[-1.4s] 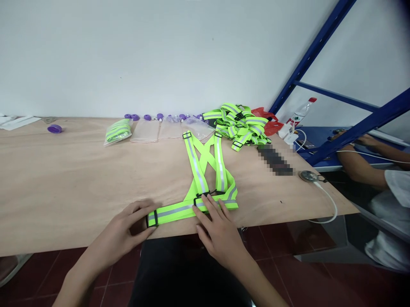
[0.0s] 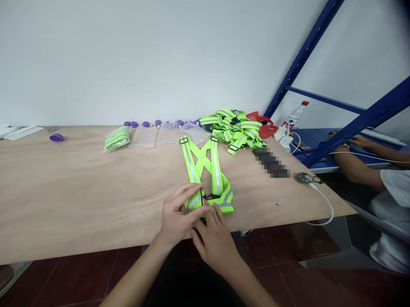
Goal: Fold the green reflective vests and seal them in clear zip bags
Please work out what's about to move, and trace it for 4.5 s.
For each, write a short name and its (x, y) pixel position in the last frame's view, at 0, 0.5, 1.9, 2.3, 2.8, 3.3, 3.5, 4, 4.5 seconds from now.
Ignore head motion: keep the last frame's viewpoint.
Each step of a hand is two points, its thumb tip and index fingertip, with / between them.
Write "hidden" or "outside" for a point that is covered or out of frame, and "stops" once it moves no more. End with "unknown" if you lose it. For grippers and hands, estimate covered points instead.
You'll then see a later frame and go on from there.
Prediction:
left hand: (207, 205)/(203, 185) (236, 206)/(230, 190) (236, 212)/(232, 201) (237, 206)/(233, 200) (225, 199)/(239, 190) (222, 199)/(242, 183) (221, 204)/(237, 194) (211, 213)/(218, 202) (213, 218)/(214, 210)
right hand: (194, 228)/(188, 212) (193, 230)/(191, 220) (204, 231)/(194, 222) (232, 223)/(224, 216) (230, 211)/(225, 211) (227, 212)/(223, 211) (228, 212)/(222, 201) (223, 211)/(220, 197) (223, 219)/(218, 208)

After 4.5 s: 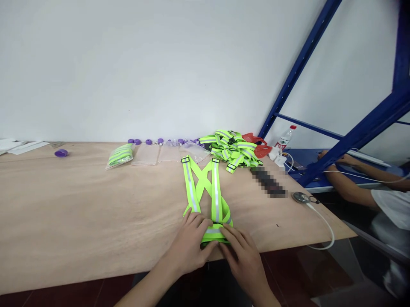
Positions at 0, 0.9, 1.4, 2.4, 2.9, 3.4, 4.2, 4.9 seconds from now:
green reflective vest: (206, 201) (211, 213) (212, 215) (213, 216) (212, 216) (212, 212) (210, 207) (206, 206)
left hand: (215, 240)/(215, 231) (218, 262)/(222, 247) (205, 259)/(219, 249) (205, 254)/(212, 250) (205, 259)/(209, 256) (208, 252)/(211, 246) (199, 218)/(201, 215) (207, 239)/(207, 225)
right hand: (225, 241)/(219, 229) (231, 257)/(224, 243) (234, 258)/(224, 247) (237, 256)/(227, 246) (235, 257)/(226, 254) (230, 249)/(230, 250) (223, 223)/(219, 215) (222, 231)/(214, 221)

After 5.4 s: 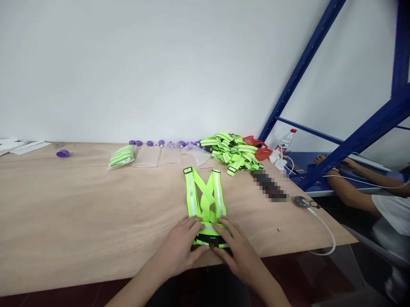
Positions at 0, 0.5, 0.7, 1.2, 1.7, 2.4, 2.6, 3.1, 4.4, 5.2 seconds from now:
green reflective vest: (206, 210) (207, 208) (207, 206) (210, 202) stops
left hand: (207, 246)/(207, 233) (205, 238)/(206, 232) (205, 230)/(207, 229) (206, 210)/(201, 221) (205, 198)/(203, 209) (203, 198)/(207, 194) (204, 199)/(207, 194) (208, 206)/(213, 195) (208, 203)/(212, 203) (207, 204)/(214, 203)
right hand: (218, 244)/(211, 226) (219, 238)/(213, 228) (217, 232)/(213, 227) (214, 214)/(212, 219) (213, 204)/(211, 212) (213, 204)/(214, 195) (212, 206)/(211, 193) (209, 212)/(207, 191) (207, 225)/(204, 209) (208, 212)/(207, 211)

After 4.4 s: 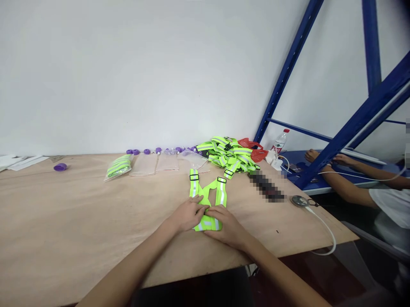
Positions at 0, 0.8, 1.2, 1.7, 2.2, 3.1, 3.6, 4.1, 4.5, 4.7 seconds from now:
green reflective vest: (207, 205) (208, 206) (207, 206) (208, 206) (207, 204) (208, 206) (207, 203) (206, 200) (207, 198) (206, 196)
left hand: (206, 208)/(210, 208) (205, 209)/(212, 208) (204, 212)/(211, 206) (204, 212)/(212, 206) (203, 212)/(212, 206) (204, 212)/(211, 208) (202, 210)/(209, 203) (201, 206)/(205, 198) (204, 208)/(201, 204) (202, 196)/(203, 197)
right hand: (206, 231)/(202, 215) (206, 218)/(205, 217) (214, 211)/(215, 202) (213, 239)/(213, 205) (209, 235)/(211, 199) (212, 236)/(207, 205) (213, 232)/(204, 220) (212, 220)/(208, 212) (211, 205)/(212, 203) (209, 193)/(212, 198)

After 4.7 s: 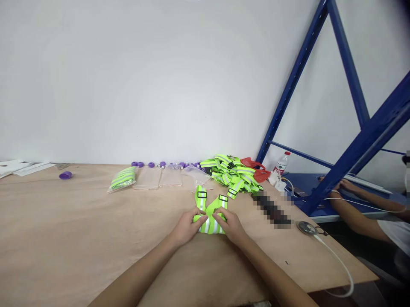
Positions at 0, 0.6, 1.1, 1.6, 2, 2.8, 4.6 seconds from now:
green reflective vest: (210, 217) (210, 216) (199, 215) (197, 213) (197, 211) (197, 208) (197, 213)
left hand: (207, 216)/(206, 217) (206, 209)/(206, 214) (193, 212)/(196, 213) (193, 211)/(195, 214) (194, 211)/(195, 210) (196, 213)/(195, 211) (191, 205)/(188, 201)
right hand: (214, 213)/(216, 219) (210, 209)/(208, 204) (196, 207)/(195, 202) (199, 216)/(197, 208) (198, 227)/(195, 211) (201, 212)/(200, 208) (203, 206)/(201, 207)

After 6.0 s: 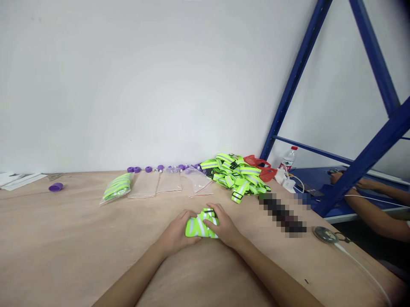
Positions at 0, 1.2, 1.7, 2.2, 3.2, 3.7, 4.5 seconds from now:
green reflective vest: (202, 224) (203, 219) (206, 218) (210, 217) stops
left hand: (197, 238)/(199, 218) (201, 229)/(199, 214) (196, 201)/(192, 199) (202, 202)/(209, 205) (200, 202)/(207, 204) (207, 209)/(209, 207) (210, 208)/(205, 201)
right hand: (206, 219)/(205, 205) (206, 215)/(209, 208) (209, 213)/(215, 207) (215, 209)/(220, 204) stops

